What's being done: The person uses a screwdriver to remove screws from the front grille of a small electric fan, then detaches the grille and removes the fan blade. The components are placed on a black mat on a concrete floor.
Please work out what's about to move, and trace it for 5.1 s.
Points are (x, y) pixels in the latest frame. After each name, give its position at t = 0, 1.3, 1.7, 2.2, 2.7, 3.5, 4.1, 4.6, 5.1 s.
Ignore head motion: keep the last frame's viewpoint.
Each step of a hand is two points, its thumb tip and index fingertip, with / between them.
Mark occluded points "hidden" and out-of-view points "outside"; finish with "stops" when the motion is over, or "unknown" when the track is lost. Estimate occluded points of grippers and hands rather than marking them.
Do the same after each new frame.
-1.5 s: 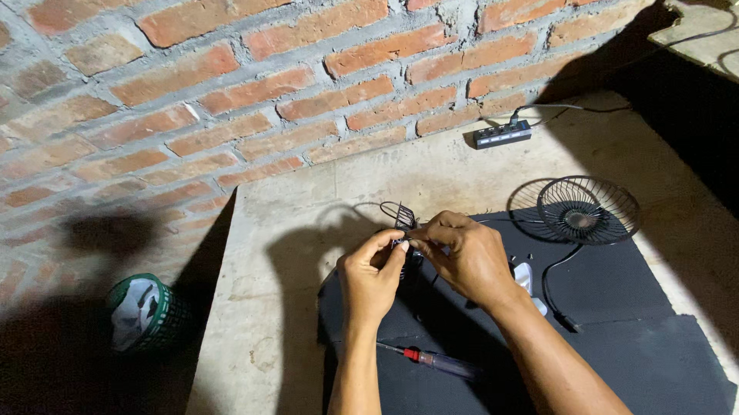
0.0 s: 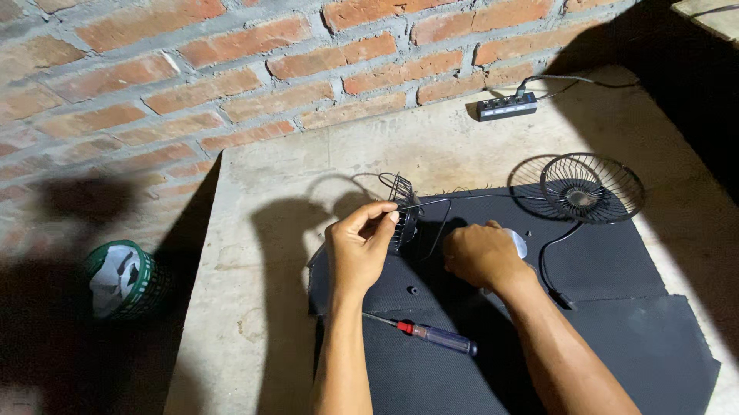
black fan rear grille with motor and wire stand: (401, 214) (410, 213) (410, 213) (411, 210) (410, 207) (407, 213) (406, 204) (400, 197) (410, 208)
left hand: (395, 214)/(393, 205) (405, 219)/(406, 210) (405, 218)/(405, 206) (412, 217)/(411, 202) (411, 218)/(409, 200) (413, 217)/(410, 197) (411, 217)/(404, 189) (407, 216)/(401, 192) (415, 222)/(408, 200)
right hand: (450, 265)/(459, 260) (427, 207)/(430, 204) (421, 212)/(424, 209) (422, 211)/(415, 214) (422, 208)/(414, 210) (423, 206)/(414, 207) (420, 211)/(416, 211) (416, 210)/(416, 209) (429, 211)/(431, 204)

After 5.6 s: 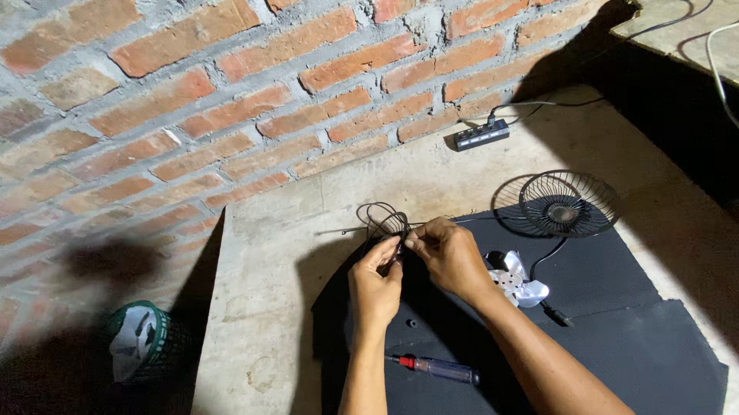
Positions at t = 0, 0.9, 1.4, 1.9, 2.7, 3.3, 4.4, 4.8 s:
black fan rear grille with motor and wire stand: (390, 242) (389, 237) (355, 222) (353, 222) (357, 224) (383, 233) (397, 261) (403, 261)
left hand: (399, 261)/(397, 238) (395, 250)/(394, 237) (380, 258)/(374, 239) (376, 263)/(368, 244) (379, 260)/(372, 244) (389, 255)/(383, 238) (381, 261)/(382, 246) (384, 258)/(382, 245)
right hand: (411, 242)/(415, 237) (405, 241)/(407, 237) (398, 256)/(397, 244) (394, 263)/(390, 253) (399, 261)/(396, 250) (402, 253)/(399, 240) (400, 259)/(388, 250) (413, 251)/(415, 240)

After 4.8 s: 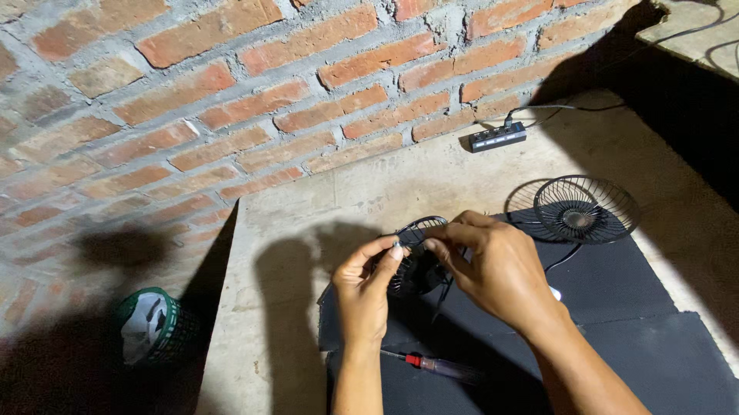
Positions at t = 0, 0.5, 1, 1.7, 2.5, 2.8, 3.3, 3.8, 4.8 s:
black fan rear grille with motor and wire stand: (418, 256) (416, 261) (415, 263) (414, 265) (417, 272) (418, 270) (416, 271) (415, 262) (410, 269)
right hand: (429, 246)/(432, 235) (423, 248)/(429, 243) (421, 249)/(426, 242) (421, 248)/(427, 244) (426, 252)/(433, 244) (425, 251)/(432, 245) (427, 251)/(433, 248) (423, 257)/(429, 246) (412, 269)/(404, 252)

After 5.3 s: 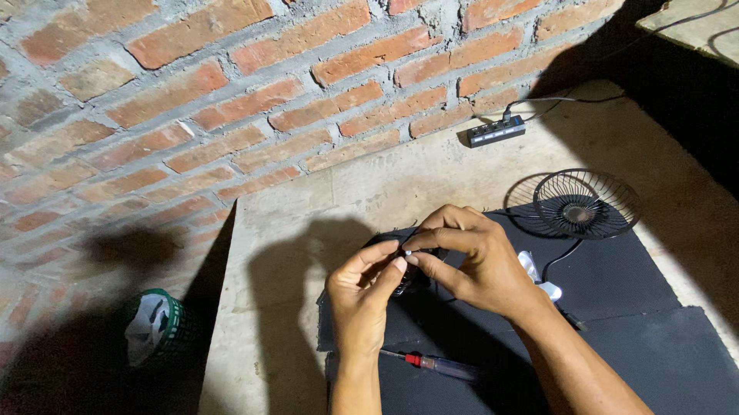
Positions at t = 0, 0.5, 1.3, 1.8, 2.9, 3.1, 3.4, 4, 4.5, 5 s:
black fan rear grille with motor and wire stand: (412, 264) (405, 252) (402, 251) (406, 253) (415, 244) (416, 243) (418, 245) (419, 246) stops
left hand: (400, 264)/(395, 245) (401, 262)/(396, 244) (397, 260)/(386, 239) (399, 259)/(387, 239) (409, 264)/(406, 253) (411, 263)/(406, 254) (409, 260)/(406, 249) stops
right hand: (414, 264)/(408, 248) (420, 262)/(414, 250) (420, 263)/(411, 244) (426, 261)/(414, 245) (426, 258)/(421, 251) (425, 256)/(424, 248) (426, 256)/(425, 244) (425, 253)/(424, 246) (426, 252)/(425, 244) (431, 247)/(424, 237)

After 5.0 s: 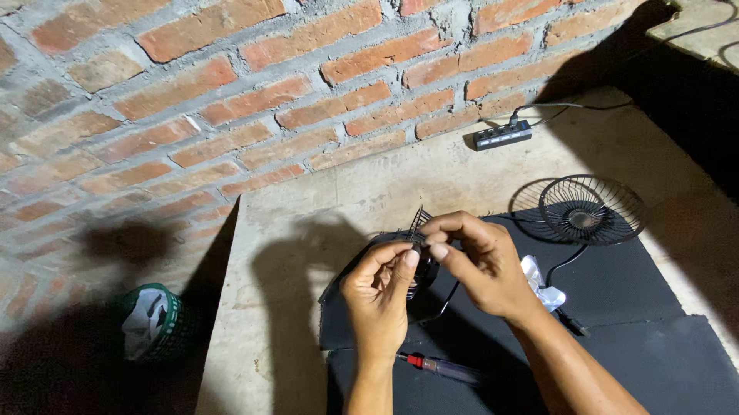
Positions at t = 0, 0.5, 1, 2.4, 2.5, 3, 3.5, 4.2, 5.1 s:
black fan rear grille with motor and wire stand: (420, 251) (420, 254) (418, 253) (407, 232) (411, 235) (415, 249) stops
screwdriver with clear purple and red handle: (432, 364) (432, 364) (432, 364) (432, 364) (432, 364) (432, 364) (432, 364) (432, 364) (449, 364)
left hand: (413, 256)/(413, 248) (413, 257)/(412, 247) (412, 255)/(410, 247) (408, 258)/(391, 237) (408, 257)/(390, 237) (413, 258)/(401, 236) (411, 258)/(399, 235) (417, 257)/(399, 232) (406, 244)/(392, 223)
right hand: (434, 248)/(428, 238) (426, 251)/(428, 247) (433, 248)/(423, 239) (427, 254)/(425, 244) (426, 257)/(424, 247) (420, 252)/(424, 243) (421, 245)/(425, 239) (434, 224)/(432, 219) (490, 371)/(483, 345)

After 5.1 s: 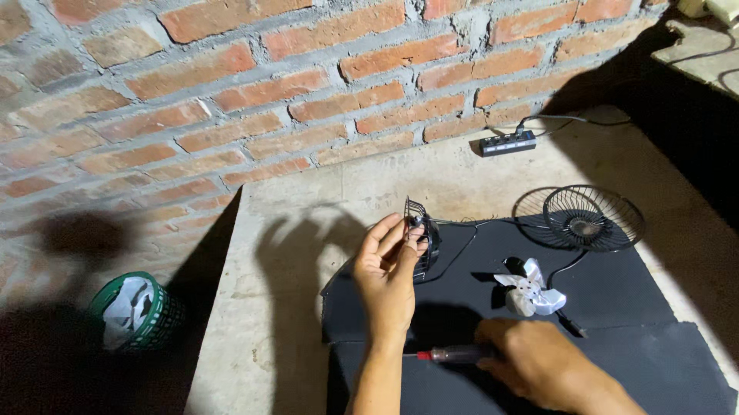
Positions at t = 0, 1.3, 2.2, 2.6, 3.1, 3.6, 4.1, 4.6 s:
black fan rear grille with motor and wire stand: (419, 239) (427, 249) (428, 249) (429, 250) (430, 249) (427, 246) (398, 233) (400, 236)
screwdriver with clear purple and red handle: (448, 355) (508, 208) (511, 205) (510, 206) (505, 212) (516, 199) (499, 215) (522, 289)
left hand: (414, 237)/(402, 217) (412, 248)/(420, 231) (412, 248)/(422, 230) (412, 250)/(424, 230) (413, 251)/(420, 233) (420, 247)/(417, 222) (407, 241)/(377, 218) (424, 253)/(415, 236)
right hand: (484, 366)/(479, 341) (562, 198)/(567, 169) (565, 194)/(575, 163) (559, 197)/(565, 163) (538, 205)/(556, 166) (567, 193)/(583, 144) (542, 228)/(545, 198) (566, 334)/(560, 308)

